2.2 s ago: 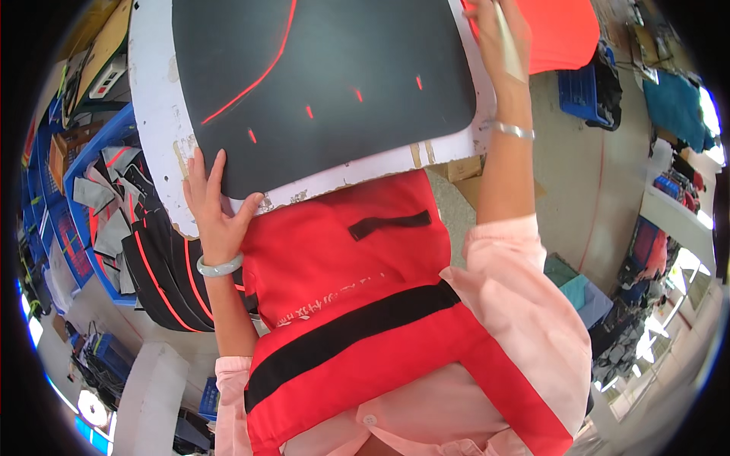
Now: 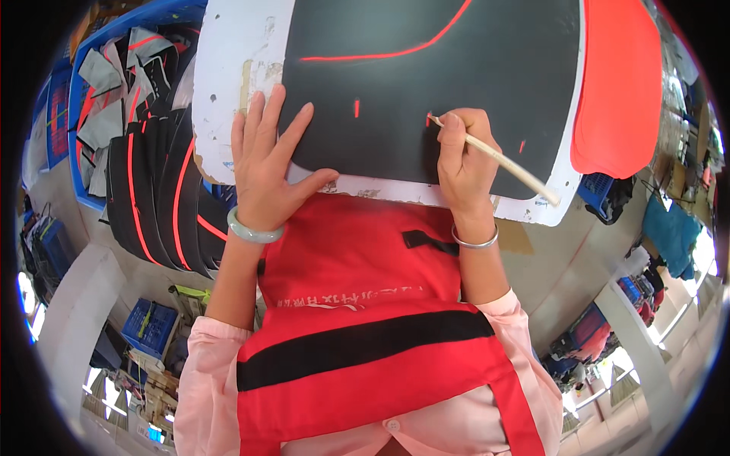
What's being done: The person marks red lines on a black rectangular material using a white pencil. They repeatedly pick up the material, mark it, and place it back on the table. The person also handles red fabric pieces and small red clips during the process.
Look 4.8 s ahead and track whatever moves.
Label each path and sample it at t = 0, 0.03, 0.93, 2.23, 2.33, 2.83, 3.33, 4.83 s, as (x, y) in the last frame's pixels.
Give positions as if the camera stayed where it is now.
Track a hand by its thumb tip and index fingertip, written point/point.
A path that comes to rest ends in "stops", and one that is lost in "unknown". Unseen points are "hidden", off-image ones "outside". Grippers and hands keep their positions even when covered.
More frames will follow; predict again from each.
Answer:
black slotted template: (433, 68) (433, 68) (423, 49) (427, 15) (382, 16) (349, 27) (342, 28) (381, 23)
white pencil: (495, 157) (493, 160) (432, 145) (566, 64) (555, 56) (547, 50) (538, 53) (665, 94)
right hand: (447, 112)/(447, 124) (446, 113)/(447, 124) (370, 105)/(379, 114) (565, 92)/(566, 85) (561, 86)/(565, 79) (552, 81)/(564, 68) (548, 84)/(570, 70) (650, 88)/(644, 92)

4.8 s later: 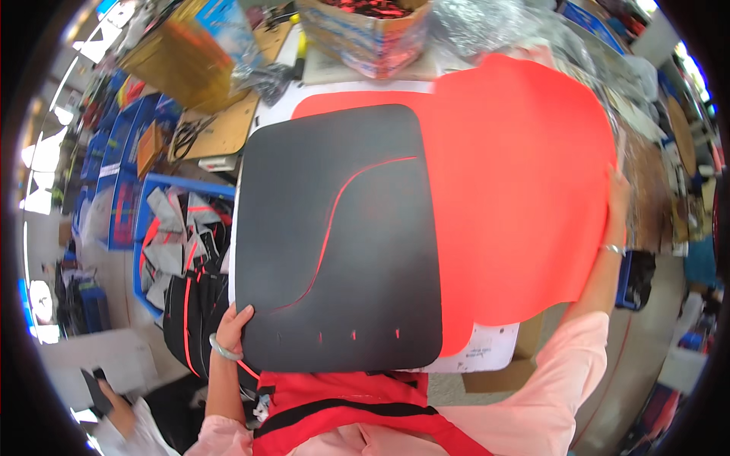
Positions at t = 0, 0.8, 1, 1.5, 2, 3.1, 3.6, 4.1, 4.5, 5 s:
black slotted template: (339, 239) (343, 237) (347, 234) (336, 241) (315, 248) (353, 276) (362, 268) (363, 256) (362, 257) (359, 233)
white pencil: (619, 154) hidden hidden hidden hidden (498, 256) (498, 254) (505, 263) (503, 266) (494, 285)
red fabric sheet: (519, 188) (547, 174) stops
left hand: (249, 312)/(254, 299) (290, 282)/(271, 255) (300, 272)/(274, 244) (309, 271)/(284, 232) (305, 295)/(301, 254) (272, 301)/(269, 268) (293, 337)/(279, 310) (298, 340)/(285, 316) (298, 337)/(287, 314) (296, 339)/(287, 321)
right hand: (603, 163)/(602, 170) (514, 197)/(515, 192) (472, 209)/(473, 202) (413, 223)/(418, 215) (427, 228)/(432, 222) (484, 280)/(486, 278) (491, 281)/(498, 280) (496, 286)/(507, 279) (494, 289)/(507, 283) (489, 300)/(497, 294)

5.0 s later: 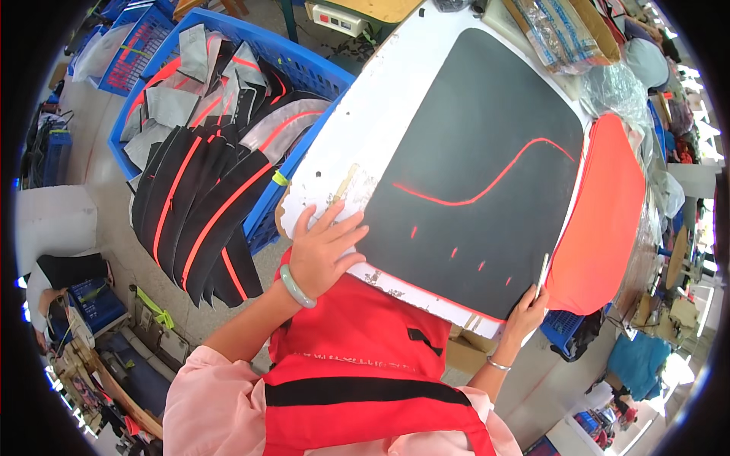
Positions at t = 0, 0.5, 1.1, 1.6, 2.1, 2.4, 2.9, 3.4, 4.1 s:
black slotted template: (479, 177) (481, 176) (465, 221) (476, 227) (485, 219) (467, 208) (469, 216) (470, 215) (473, 211)
white pencil: (542, 277) (540, 280) (536, 271) (533, 269) (537, 312) (533, 306) (516, 294) (518, 293) (481, 291)
left hand: (360, 258)/(363, 232) (360, 261)/(364, 234) (348, 250)/(355, 222) (343, 244)/(351, 218) (365, 259)/(373, 221) (361, 260)/(372, 228) (363, 262)/(373, 230) (365, 265)/(375, 232) (368, 267)/(378, 234)
right hand: (535, 287)/(538, 286) (534, 291)/(537, 290) (531, 286)/(534, 286) (535, 288)/(537, 288) (527, 292)/(514, 290) (521, 283)/(511, 285) (502, 273)/(491, 275) (489, 268)/(486, 267) (454, 259)/(454, 256)

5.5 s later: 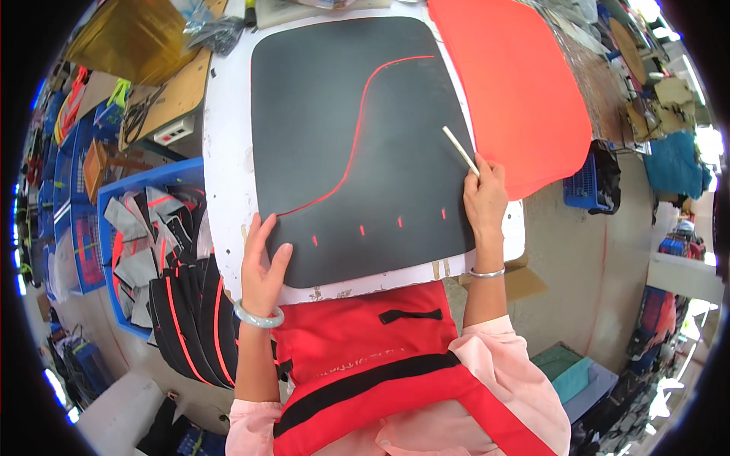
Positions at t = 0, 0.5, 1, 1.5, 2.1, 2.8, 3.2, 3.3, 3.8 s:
black slotted template: (359, 148) (319, 159) (316, 169) (340, 165) (354, 153) (368, 187) (370, 206) stops
white pencil: (461, 152) (449, 117) (443, 109) (559, 53) (579, 63) (493, 167) (478, 165) stops
red fabric sheet: hidden (432, 111) (421, 85) (489, 106) (506, 101) (517, 135) stops
left hand: (282, 246)/(267, 216) (223, 228)/(230, 215) (225, 243)/(227, 226) (248, 245)/(245, 226) (268, 232)/(243, 207) (277, 197)/(247, 173) (286, 207)/(260, 185) (286, 208)/(261, 187) (291, 210)/(266, 188)
right hand: (475, 173)/(477, 159) (457, 139)/(467, 130) (455, 127)/(462, 123) (559, 68)/(560, 73) (584, 79)/(584, 78) (489, 187)/(487, 182) (480, 183)/(486, 176) stops

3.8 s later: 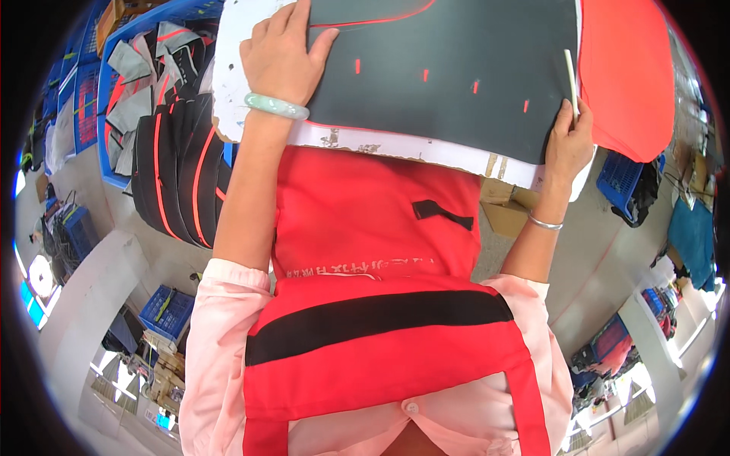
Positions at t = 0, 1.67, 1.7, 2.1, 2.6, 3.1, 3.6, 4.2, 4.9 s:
black slotted template: (445, 59) outside outside outside (444, 43) (452, 32) (454, 2) (447, 2) (438, 23)
white pencil: (571, 84) (569, 89) (570, 90) (565, 89) (559, 79) (554, 85) (559, 82) (572, 82) (489, 95)
left hand: (334, 30)/outside (313, 47)/(309, 19) (313, 47)/(309, 18) (312, 53)/(308, 20) (317, 50)/(304, 16) (325, 54)/(307, 15) (326, 59)/(311, 21) (334, 55)/(320, 16) (351, 59)/(330, 16)
right hand: (567, 102)/(574, 101) (568, 107)/(576, 106) (567, 108)/(576, 106) (565, 108)/(573, 105) (559, 101)/(569, 99) (561, 110)/(564, 105) (562, 106)/(563, 103) (574, 105)/(574, 102) (442, 75)/(444, 76)

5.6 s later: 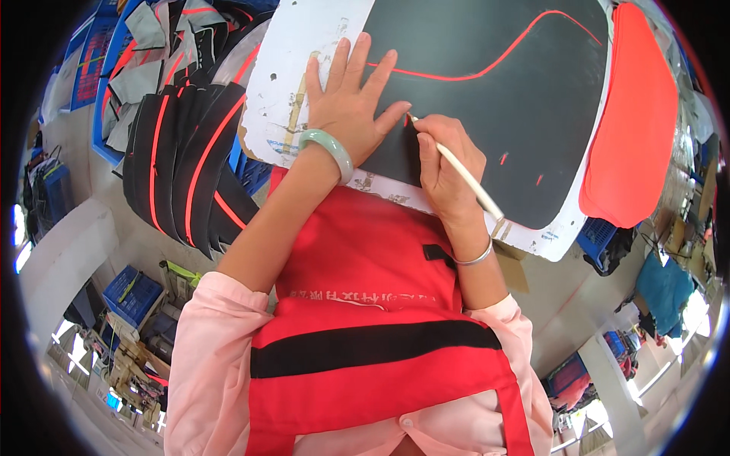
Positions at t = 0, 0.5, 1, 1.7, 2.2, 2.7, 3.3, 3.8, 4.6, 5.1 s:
black slotted template: (485, 85) (483, 98) (483, 102) (484, 102) (506, 90) (514, 73) (433, 52) (438, 48) (470, 53) (496, 106)
white pencil: (459, 168) (552, 203) (533, 205) (560, 223) (601, 185) (594, 147) (585, 102) (581, 81) (682, 160) (585, 175)
red fabric sheet: hidden hidden hidden hidden hidden (599, 103) (580, 75) (593, 66) (608, 138) (625, 173)
left hand: (402, 106)/(393, 54) (395, 103)/(386, 53) (388, 97)/(385, 50) (385, 96)/(381, 50) (377, 92)/(371, 46) (342, 29)/(337, 3) (270, 46)/(281, 39) (277, 49)/(286, 41) (339, 48)/(328, 19) (374, 27)/outside
right hand: (420, 130)/(422, 127) (534, 173)/(524, 167) (514, 169)/(512, 170) (552, 194)/(544, 190) (588, 175)/(572, 173) (580, 160)/(575, 154) (575, 121)/(586, 121) (585, 106)/(589, 106) (676, 167)/(679, 163) (576, 187)/(577, 180)

